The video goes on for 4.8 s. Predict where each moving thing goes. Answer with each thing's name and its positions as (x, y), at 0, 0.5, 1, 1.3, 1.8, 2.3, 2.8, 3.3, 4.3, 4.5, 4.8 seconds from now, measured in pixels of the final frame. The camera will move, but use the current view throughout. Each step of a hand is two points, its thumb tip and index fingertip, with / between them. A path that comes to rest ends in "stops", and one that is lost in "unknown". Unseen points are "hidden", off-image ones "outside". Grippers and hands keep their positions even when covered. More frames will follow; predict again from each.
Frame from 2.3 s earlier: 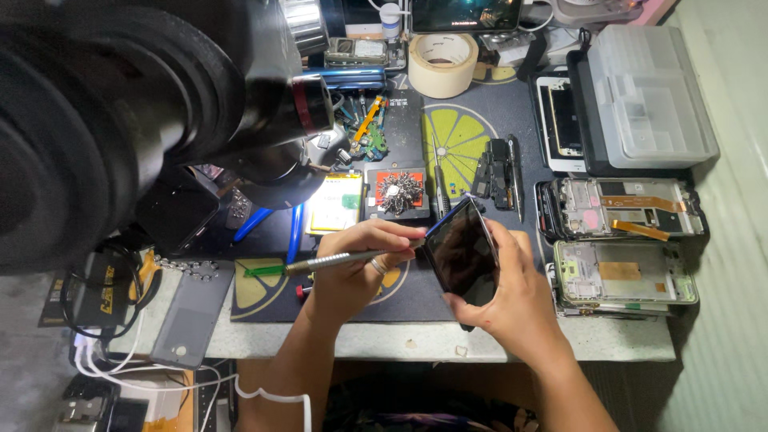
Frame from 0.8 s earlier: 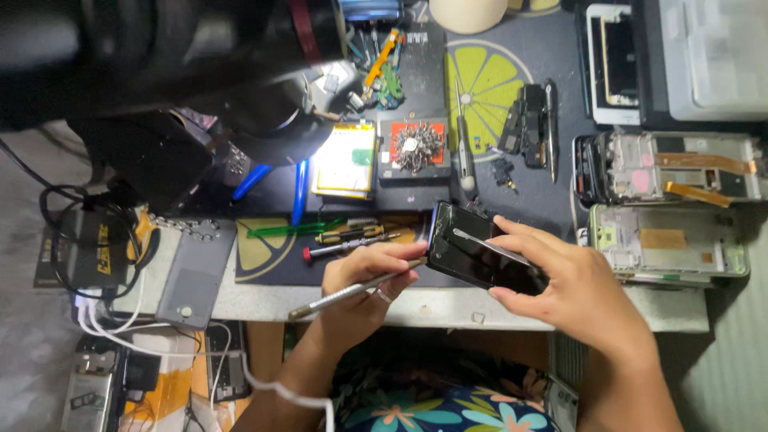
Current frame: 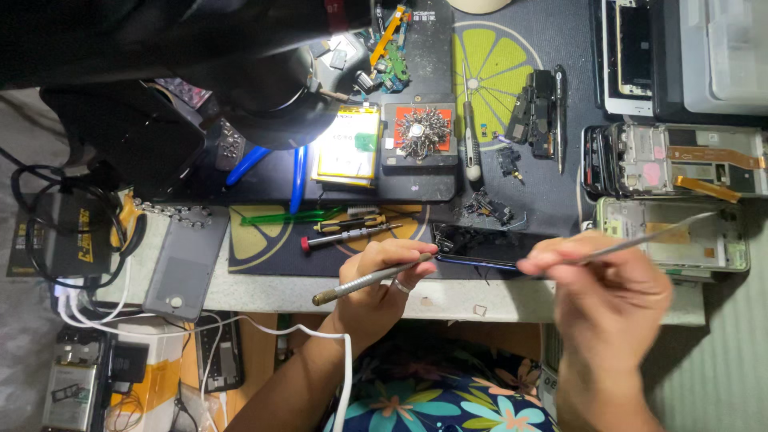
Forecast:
black smartphone with cracked screen and blue frame: (502, 247) (501, 244) (503, 242) (507, 238) (518, 229) (521, 221) (518, 232) (526, 237) stops
silver craft knife with brass end: (374, 277) (378, 278) (378, 278) (381, 279) (389, 245) (369, 246) (380, 270) (402, 268) (401, 273) (401, 299) (403, 305)
thin metal pry spudger: (618, 247) (547, 275) (528, 288) (536, 305) (535, 226) (560, 274) (550, 308) (552, 317) (553, 312) (554, 312) (576, 301)
left hand: (431, 265)/(415, 252) (434, 268)/(416, 254) (434, 267)/(417, 253) (438, 267)/(418, 252) (445, 248)/(429, 229) (426, 246)/(408, 229) (445, 260)/(424, 244) (458, 265)/(437, 252) (453, 267)/(440, 256) (461, 273)/(444, 261) (460, 267)/(445, 256)
right hand: (566, 262)/(569, 256) (511, 265)/(528, 261) (496, 271)/(509, 267) (491, 274)/(501, 274) (506, 224)/(523, 216) (509, 242)/(515, 248) (492, 278)/(509, 276) (499, 287)/(513, 283) (497, 276)/(514, 281) (499, 277)/(518, 280) (520, 273)/(544, 273)

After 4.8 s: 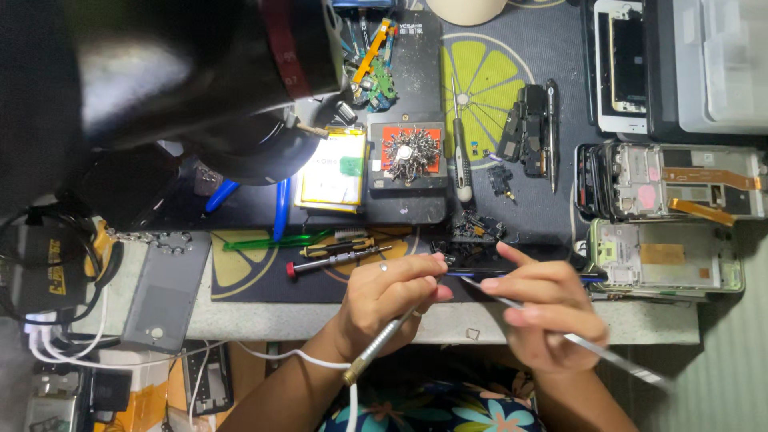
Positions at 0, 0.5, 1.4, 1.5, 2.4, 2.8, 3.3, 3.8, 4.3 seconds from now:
silver craft knife with brass end: (389, 335) (386, 339) (380, 326) (379, 326) (372, 318) (400, 316) (401, 301) (415, 319) (404, 339)
thin metal pry spudger: (564, 334) (579, 326) (566, 268) (572, 269) (558, 344) (559, 346) (556, 348) (555, 346) (587, 338)
left hand: (446, 292)/(431, 283) (441, 286)/(430, 279) (447, 291)/(427, 283) (448, 290)/(426, 281) (442, 292)/(421, 277) (457, 299)/(440, 278) (465, 295)/(439, 275) (464, 293)/(447, 278) (460, 299)/(442, 284)
right hand: (508, 301)/(531, 303) (527, 298)/(549, 291) (522, 268)/(542, 255) (527, 267)/(550, 254) (512, 304)/(531, 299) (506, 301)/(533, 305) (506, 303)/(532, 310) (505, 301)/(531, 306) (513, 303)/(549, 299)

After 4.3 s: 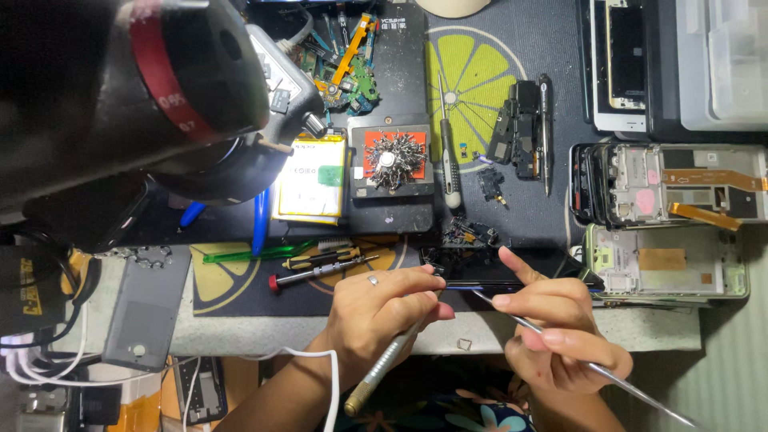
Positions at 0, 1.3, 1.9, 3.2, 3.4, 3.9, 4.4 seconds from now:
silver craft knife with brass end: (390, 356) (397, 362) (396, 360) (344, 314) (351, 322) (347, 334) (342, 334)
thin metal pry spudger: (583, 361) (550, 266) (545, 265) (527, 328) (534, 308) (534, 293) (534, 296)
left hand: (451, 313)/(430, 299) (442, 319)/(431, 299) (447, 320)/(430, 300) (402, 292)/(385, 281) (404, 304)/(392, 293) (406, 313)/(388, 302) (401, 310)/(385, 300)
right hand: (506, 318)/(543, 318) (502, 271)/(521, 253) (497, 273)/(515, 257) (477, 290)/(487, 300) (494, 283)/(501, 286) (498, 271)/(510, 275) (490, 267)/(499, 277)

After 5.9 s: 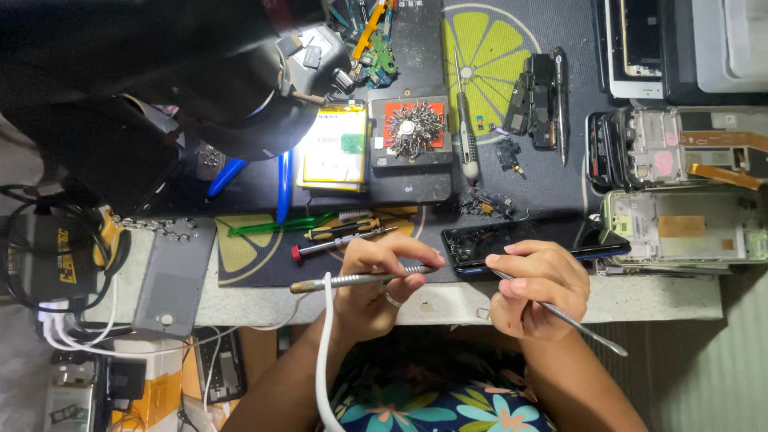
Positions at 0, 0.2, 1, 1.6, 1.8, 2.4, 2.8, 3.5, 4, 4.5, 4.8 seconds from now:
silver craft knife with brass end: (364, 278) (368, 285) (418, 367) (406, 344) (413, 336) (454, 331) (459, 356) (411, 337) (411, 343) (418, 340) (438, 362)
thin metal pry spudger: (554, 311) (556, 311) (554, 324) (547, 334) (547, 332) (543, 327) (546, 320) (549, 317) stops
left hand: (420, 280)/(398, 263) (426, 284)/(402, 266) (441, 336)/(451, 310) (436, 315)/(429, 302) (443, 305)/(429, 291) (452, 314)/(463, 288) (463, 305)/(457, 299) (436, 293)/(429, 296) (434, 296)/(427, 301) (435, 293)/(431, 296) (453, 307)/(445, 309)
right hand: (507, 268)/(514, 278) (506, 270)/(515, 279) (503, 280)/(517, 283) (499, 290)/(513, 294) (499, 288)/(514, 291) (491, 284)/(506, 288) (496, 281)/(510, 284) stops

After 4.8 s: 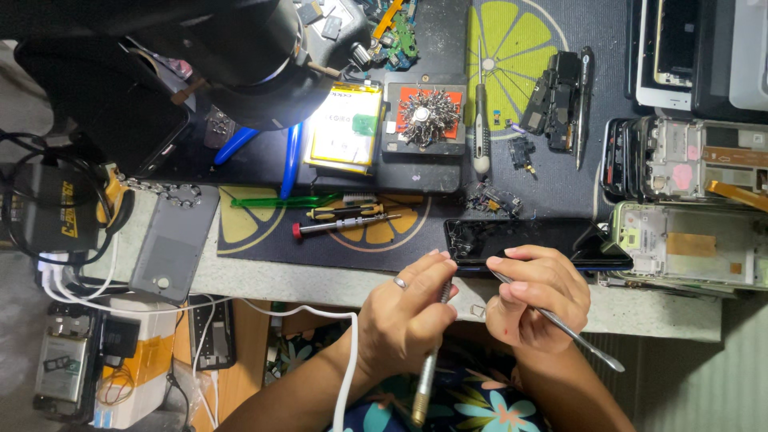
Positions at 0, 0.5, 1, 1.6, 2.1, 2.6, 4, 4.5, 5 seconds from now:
silver craft knife with brass end: (432, 354) (412, 317) (493, 344) (498, 334) (466, 325) (434, 318) (407, 292) (399, 298) (400, 311)
thin metal pry spudger: (554, 319) (553, 319) (550, 313) (552, 310) (553, 308) (555, 308) (561, 301) (561, 294) (562, 312)
left hand: (453, 300)/(445, 301) (450, 286)/(430, 277) (477, 301)/(476, 287) (474, 295)/(477, 286) (457, 292)/(465, 275) (445, 281)/(447, 272) (447, 263)/(429, 261) (451, 279)/(422, 274) (448, 288)/(425, 278)
right hand: (502, 276)/(516, 280) (502, 276)/(515, 280) (497, 271)/(515, 274) (499, 271)/(519, 269) (504, 270)/(520, 270) (505, 268)/(519, 267) (509, 262)/(524, 263) (515, 265)/(529, 263) (513, 275)/(525, 275)

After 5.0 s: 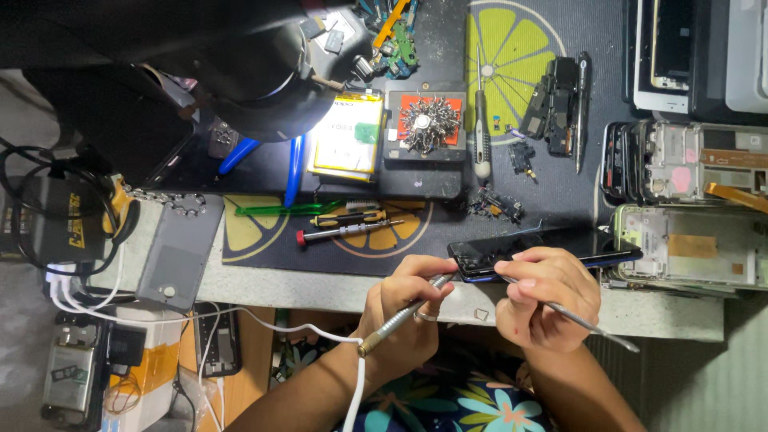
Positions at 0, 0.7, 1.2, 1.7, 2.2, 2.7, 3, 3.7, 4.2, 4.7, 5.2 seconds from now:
black smartphone with cracked screen and blue frame: (542, 252) (540, 252) (542, 252) (543, 253) (545, 253) (544, 255) (544, 257) (550, 259) (548, 267) (558, 267) (552, 264)
silver craft knife with brass end: (406, 314) (430, 327) (424, 319) (412, 304) (411, 298) (413, 289) (408, 283) (399, 269) (358, 285) (380, 311) (373, 312)
thin metal pry spudger: (564, 312) (561, 319) (565, 318) (567, 323) (570, 332) (573, 341) (571, 344) (570, 331) (565, 332) (577, 311) (576, 312)
left hand: (452, 290)/(430, 282) (447, 287)/(442, 288) (448, 283)/(437, 282) (450, 276)/(433, 275) (447, 274)/(432, 272) (441, 265)/(429, 263) (444, 262)/(426, 259) (434, 265)/(417, 256) (414, 276)/(382, 269) (430, 305)/(408, 294) (423, 307)/(399, 294)
right hand: (515, 276)/(527, 277) (512, 278)/(523, 282) (510, 279)/(527, 279) (514, 280)/(528, 283) (512, 287)/(531, 291) (510, 291)/(537, 300) (510, 296)/(533, 300) (520, 285)/(529, 292) (524, 283)/(533, 287) (535, 281)/(541, 283) (523, 278)/(534, 278)

